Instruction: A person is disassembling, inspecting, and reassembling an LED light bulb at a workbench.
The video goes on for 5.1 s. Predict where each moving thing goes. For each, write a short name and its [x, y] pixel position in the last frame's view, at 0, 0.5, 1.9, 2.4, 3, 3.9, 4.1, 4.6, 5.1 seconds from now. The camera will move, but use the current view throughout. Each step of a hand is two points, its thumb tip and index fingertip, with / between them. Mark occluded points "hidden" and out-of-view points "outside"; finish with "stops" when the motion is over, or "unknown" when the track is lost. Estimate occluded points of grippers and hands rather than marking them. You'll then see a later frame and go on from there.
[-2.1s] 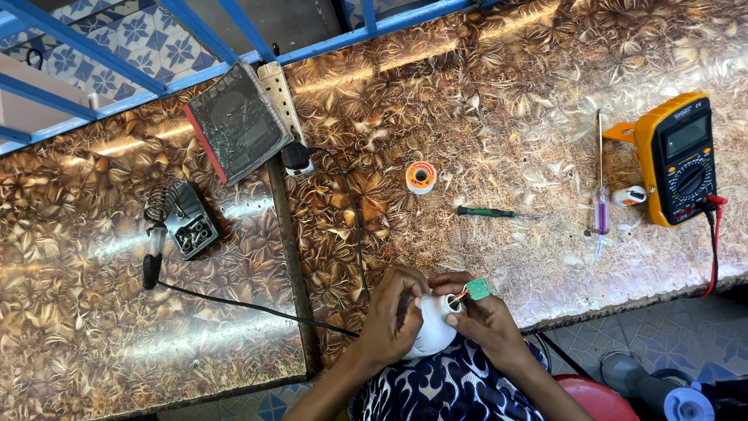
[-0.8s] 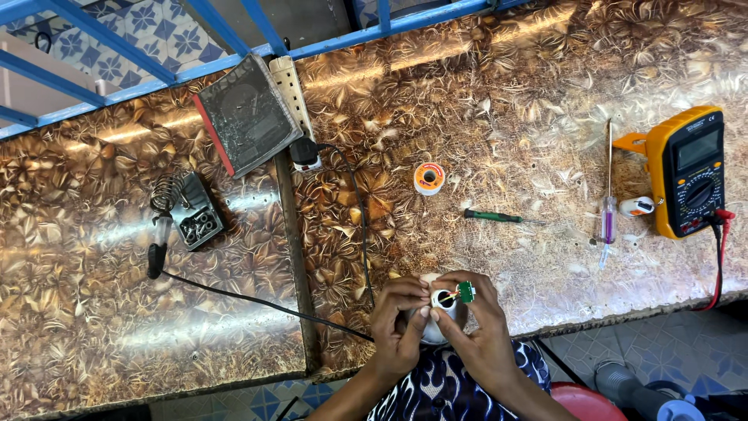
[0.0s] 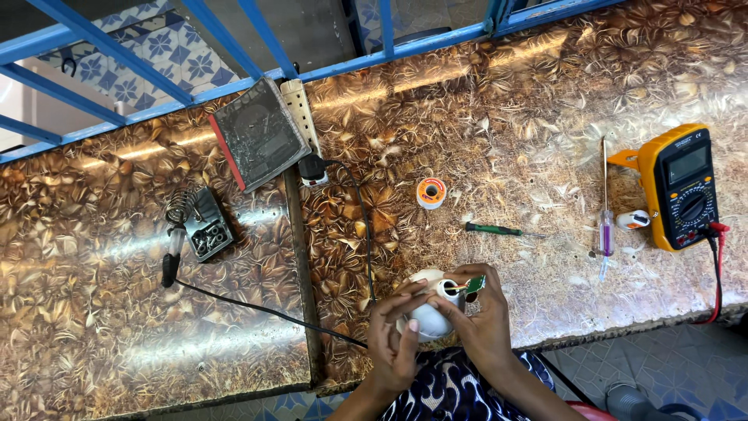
white LED bulb with wired green circuit board: [431, 306] [425, 301] [423, 307] [419, 316] [425, 322] [416, 325] [416, 324] [427, 324] [431, 330]
white bulb cap with orange button: [633, 220] [633, 220] [633, 220] [633, 220] [636, 221] [509, 276] [462, 317] [469, 304] [456, 291]
left hand: [420, 324]/[417, 297] [440, 329]/[429, 287] [410, 300]/[411, 298] [432, 335]/[403, 279] [402, 326]/[425, 297] [384, 313]/[411, 301] [400, 362]/[409, 302] [439, 323]/[437, 314] [448, 325]/[445, 319]
right hand: [435, 299]/[445, 279] [423, 296]/[441, 281] [418, 325]/[432, 299] [437, 342]/[423, 300] [648, 236]/[647, 210] [539, 288]/[539, 284] [485, 323]/[481, 319] [486, 295]/[476, 296] [467, 278]/[456, 276]

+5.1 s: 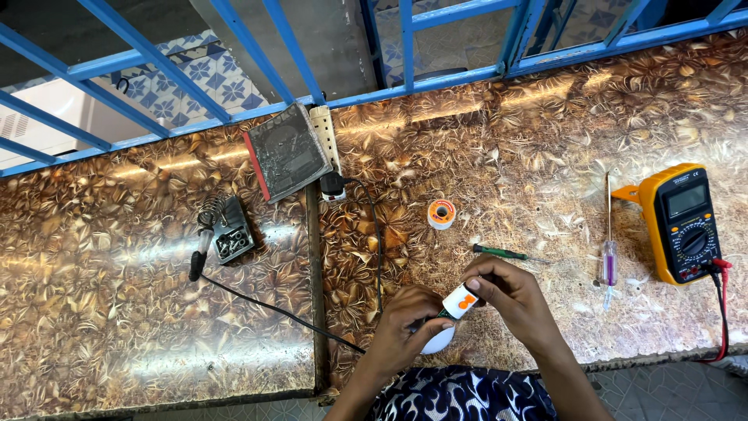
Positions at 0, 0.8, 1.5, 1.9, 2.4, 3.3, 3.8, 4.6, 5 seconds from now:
white LED bulb with wired green circuit board: [435, 330] [433, 335] [432, 339] [432, 339] [419, 329] [412, 334] [412, 335] [419, 337] [420, 336]
white bulb cap with orange button: [460, 301] [455, 283] [438, 315] [423, 315] [397, 301] [373, 296] [376, 292] [385, 291] [385, 291]
left hand: [451, 324]/[449, 321] [444, 311]/[434, 329] [418, 312]/[436, 289] [423, 315]/[429, 299] [387, 307]/[388, 285] [362, 302]/[374, 280] [364, 297]/[372, 283] [373, 295]/[378, 287] [373, 296]/[378, 279]
right hand: [470, 282]/[461, 281] [455, 269]/[444, 267] [435, 283]/[431, 292] [456, 279]/[437, 278] [426, 362]/[418, 331] [394, 312]/[395, 301] [389, 304]/[390, 300] [393, 297]/[396, 292] [393, 298]/[396, 295]

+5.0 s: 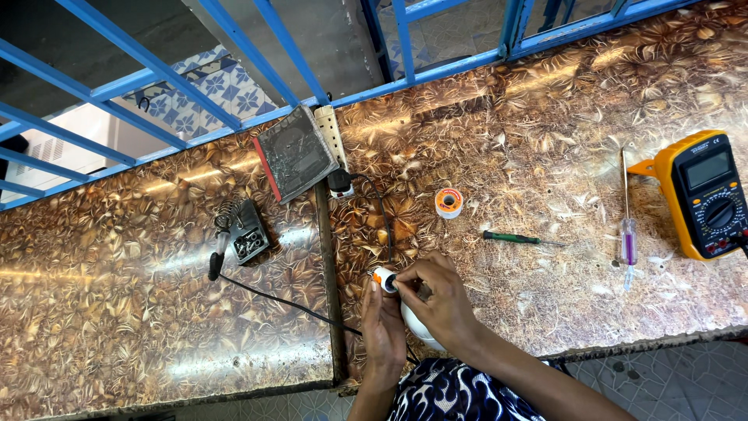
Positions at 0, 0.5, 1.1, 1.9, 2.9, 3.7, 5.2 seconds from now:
white LED bulb with wired green circuit board: [421, 322] [421, 321] [424, 322] [431, 328] [433, 328] [434, 325] [446, 321]

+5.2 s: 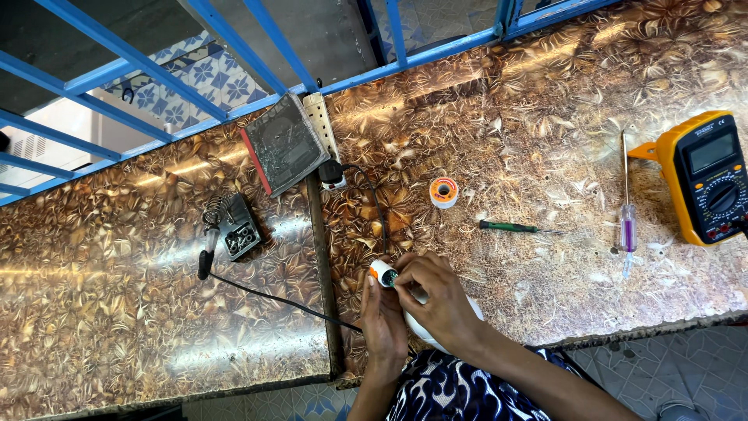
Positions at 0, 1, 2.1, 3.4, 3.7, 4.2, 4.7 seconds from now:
white LED bulb with wired green circuit board: [439, 320] [450, 319] [433, 327] [422, 322] [424, 325] [429, 327] [432, 333]
left hand: [373, 281]/[381, 263] [376, 281]/[390, 262] [368, 282]/[369, 269] [356, 278]/[377, 260] [364, 283]/[377, 253] [374, 286]/[380, 252] [381, 289]/[385, 250]
right hand: [395, 292]/[399, 288] [398, 294]/[402, 292] [406, 290]/[408, 291] [400, 296]/[400, 273] [404, 288]/[403, 270] [411, 283]/[411, 269] [412, 283]/[413, 272]

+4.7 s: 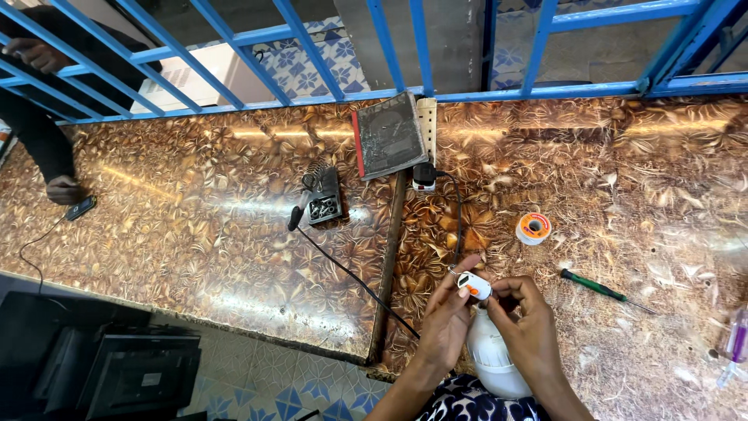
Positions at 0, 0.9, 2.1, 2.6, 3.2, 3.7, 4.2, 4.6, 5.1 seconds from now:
left hand: [468, 292]/[476, 259] [473, 286]/[474, 255] [457, 288]/[459, 276] [465, 286]/[475, 266] [464, 289]/[463, 281] [465, 285]/[473, 283] stops
right hand: [489, 300]/[493, 290] [484, 300]/[491, 288] [477, 303]/[476, 297] [480, 307]/[483, 303] [485, 302]/[485, 297] [490, 295]/[488, 291] [488, 301]/[488, 288] stops

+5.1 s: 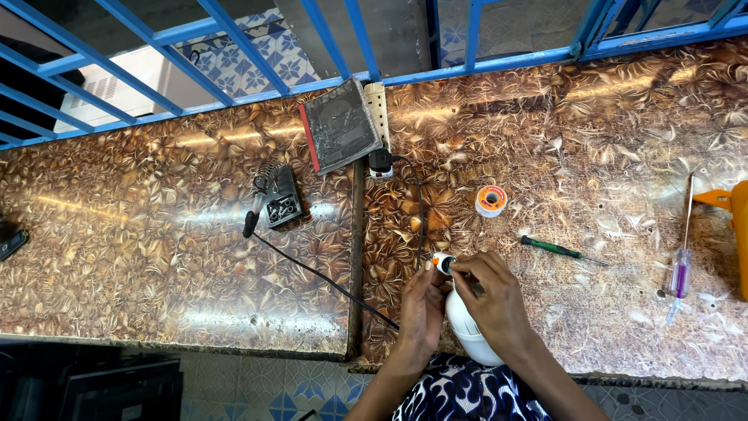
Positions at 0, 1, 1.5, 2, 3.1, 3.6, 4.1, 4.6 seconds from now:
white LED bulb with wired green circuit board: [470, 326] [471, 325] [473, 329] [473, 328] [478, 322] [478, 323] [480, 326] [489, 325]
white bulb cap with orange button: [443, 263] [443, 262] [443, 262] [444, 264] [464, 271] [465, 271] [464, 272] [459, 268]
left hand: [433, 267]/[437, 266] [435, 268]/[439, 261] [435, 269]/[438, 261] [436, 268]/[437, 265] [456, 279]/[456, 251] [457, 278]/[458, 250] [455, 277]/[460, 251] [455, 274]/[453, 255]
right hand: [452, 278]/[451, 267] [449, 280]/[448, 270] [450, 279]/[453, 267] [451, 277]/[451, 269] [474, 281]/[473, 258] [473, 282]/[473, 258] [472, 284]/[473, 262] [473, 309]/[494, 265]

